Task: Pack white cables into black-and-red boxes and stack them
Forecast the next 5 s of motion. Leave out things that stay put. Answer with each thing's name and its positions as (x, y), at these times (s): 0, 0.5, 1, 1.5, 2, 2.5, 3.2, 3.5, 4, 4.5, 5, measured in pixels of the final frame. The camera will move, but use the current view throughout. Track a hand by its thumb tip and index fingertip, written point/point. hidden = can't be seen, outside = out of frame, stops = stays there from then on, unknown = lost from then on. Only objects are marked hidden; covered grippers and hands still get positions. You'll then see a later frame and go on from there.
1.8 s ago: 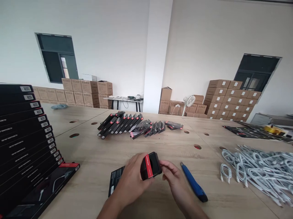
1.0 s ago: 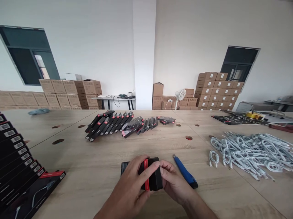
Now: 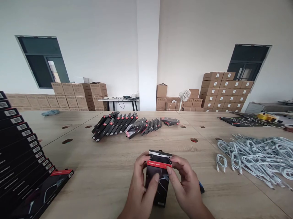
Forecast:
black-and-red cable box: (158, 180) (160, 189) (161, 191) (149, 166) (44, 193) (59, 182) (38, 194) stops
black-and-red cable box: (137, 128) (137, 128) (137, 128) (137, 128) (137, 128) (137, 128) (142, 125) (157, 149) (151, 165) (136, 166) (137, 166)
blue utility knife: (201, 187) (201, 187) (201, 187) (201, 187) (201, 187) (201, 187) (201, 187) (201, 187) (201, 187) (183, 166) (157, 178)
left hand: (153, 174)/(149, 159) (149, 176)/(155, 172) (145, 180)/(155, 180) (144, 185)/(139, 153) (35, 210)/(48, 184) (68, 183)/(72, 162) (136, 133)/(134, 130) (137, 149)/(145, 141) (142, 161)/(146, 159) (130, 154)/(144, 154) (131, 154)/(145, 158)
right hand: (169, 169)/(169, 162) (169, 174)/(168, 168) (172, 181)/(167, 178) (170, 167)/(168, 160) (183, 170)/(179, 162) (183, 171)/(179, 159) (181, 166)/(179, 154) (182, 156)/(181, 155) (156, 167)/(150, 165) (184, 168)/(184, 165) (164, 180)/(157, 172)

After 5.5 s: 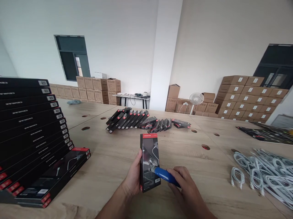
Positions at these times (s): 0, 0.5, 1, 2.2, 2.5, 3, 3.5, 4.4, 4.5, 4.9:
black-and-red cable box: (150, 161) (156, 173) (146, 156) (149, 157) (146, 158) (149, 163) (153, 167) (164, 172) (165, 173) (170, 175)
blue utility knife: (166, 176) (169, 170) (170, 170) (182, 168) (192, 185) stops
left hand: (143, 149)/(156, 158) (153, 155)/(165, 176) (141, 148)/(150, 151) (151, 157)/(153, 156) (147, 156)/(150, 155) (150, 159)/(153, 159) (153, 163)/(157, 163) unknown
right hand: (172, 180)/(167, 170) (175, 178)/(171, 167) (172, 177)/(170, 167) (183, 178)/(183, 171) (186, 174)/(186, 173) (176, 165)/(175, 166) (176, 157)/(179, 164) unknown

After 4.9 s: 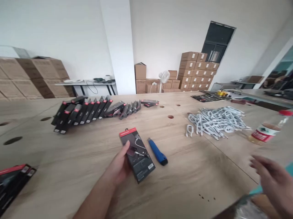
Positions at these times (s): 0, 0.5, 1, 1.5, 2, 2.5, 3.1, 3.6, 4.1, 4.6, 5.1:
black-and-red cable box: (137, 155) (129, 159) (140, 173) (131, 157) (123, 162) (79, 157) (102, 153) (120, 150) (107, 159) (114, 160) (118, 160)
clear plastic wrap: hidden hidden (154, 138) (149, 149) (144, 162) (136, 181) hidden hidden hidden hidden hidden
left hand: (129, 142)/(139, 144) (124, 149)/(132, 147) (132, 188)/(146, 172) (131, 146)/(134, 147) (129, 147)/(125, 141) (69, 148)/(80, 145) unknown
right hand: (247, 158)/(245, 155) (134, 146)/(140, 156) (160, 127)/(165, 135) (145, 133)/(148, 145) (119, 178)/(123, 175) (153, 179)/(167, 185) unknown

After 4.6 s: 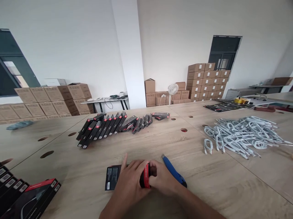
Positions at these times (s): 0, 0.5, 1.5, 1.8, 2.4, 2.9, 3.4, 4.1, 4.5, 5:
black-and-red cable box: (133, 176) (136, 176) (125, 174) (120, 181) (120, 186) (121, 183) (129, 175) (137, 177) (127, 172) (139, 177)
coiled white cable: hidden hidden (145, 165) (145, 165) (154, 154) (192, 141) stops
left hand: (149, 184)/(152, 164) (149, 184)/(153, 162) (136, 174)/(140, 154) (134, 177)/(139, 156) (137, 185)/(141, 162) (137, 176)/(138, 156) (137, 177)/(139, 151) (145, 179)/(146, 162) (138, 165)/(126, 158) (128, 165)/(129, 161)
right hand: (149, 180)/(143, 171) (152, 173)/(148, 169) (158, 153)/(159, 157) (157, 157)/(157, 149) (163, 146)/(163, 151) (168, 144)/(167, 141) (151, 161)/(147, 155) (149, 164)/(148, 170) (150, 162)/(146, 160) (151, 171)/(146, 158)

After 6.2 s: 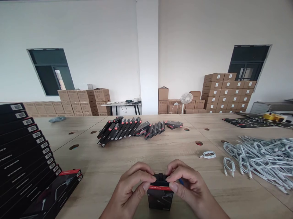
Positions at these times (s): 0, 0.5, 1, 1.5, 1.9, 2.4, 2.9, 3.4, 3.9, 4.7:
black-and-red cable box: (160, 195) (160, 194) (160, 190) (121, 173) (54, 202) (51, 194) stops
black-and-red cable box: (149, 131) (149, 131) (149, 131) (149, 131) (149, 131) (149, 131) (151, 131) (142, 135) (159, 166) (144, 172)
blue utility knife: (182, 182) (182, 182) (182, 182) (182, 182) (191, 191) (188, 184) (181, 169) (189, 162) (187, 163) (162, 184)
left hand: (146, 183)/(156, 184) (145, 184)/(155, 185) (151, 186)/(157, 175) (122, 175)/(118, 151) (64, 192)/(67, 177) (89, 166)/(89, 153) (151, 134)/(148, 131) (127, 132)/(129, 133) (140, 157)/(142, 159) (137, 159)/(150, 159)
right hand: (171, 184)/(168, 185) (171, 183)/(167, 184) (169, 181)/(164, 178) (184, 178)/(182, 169) (183, 189)/(177, 175) (182, 186)/(177, 172) (180, 182)/(174, 167) (184, 167)/(180, 163) (175, 169)/(179, 165) (166, 188)/(161, 180)

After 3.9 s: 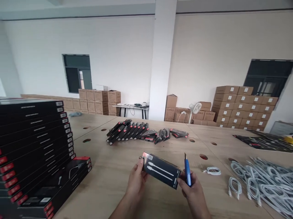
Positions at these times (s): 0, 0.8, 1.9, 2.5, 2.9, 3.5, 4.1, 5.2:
black-and-red cable box: (161, 170) (147, 173) (147, 174) (156, 178) (150, 164) (156, 172) (162, 185) (156, 187)
blue utility knife: (188, 171) (161, 186) (160, 189) (174, 174) (163, 181) (179, 175) (191, 181) (191, 181)
left hand: (144, 159)/(146, 161) (140, 160)/(153, 163) (142, 159)/(155, 167) (149, 163)/(162, 175) (146, 165)/(146, 156) (155, 179)/(155, 159) (153, 166)/(169, 176) (157, 175)/(161, 180)
right hand: (176, 176)/(180, 173) (165, 193)/(161, 185) (163, 196)/(159, 187) (174, 180)/(173, 171) (163, 189)/(161, 182) (176, 172)/(176, 174) (163, 185)/(171, 193) (176, 178)/(174, 191)

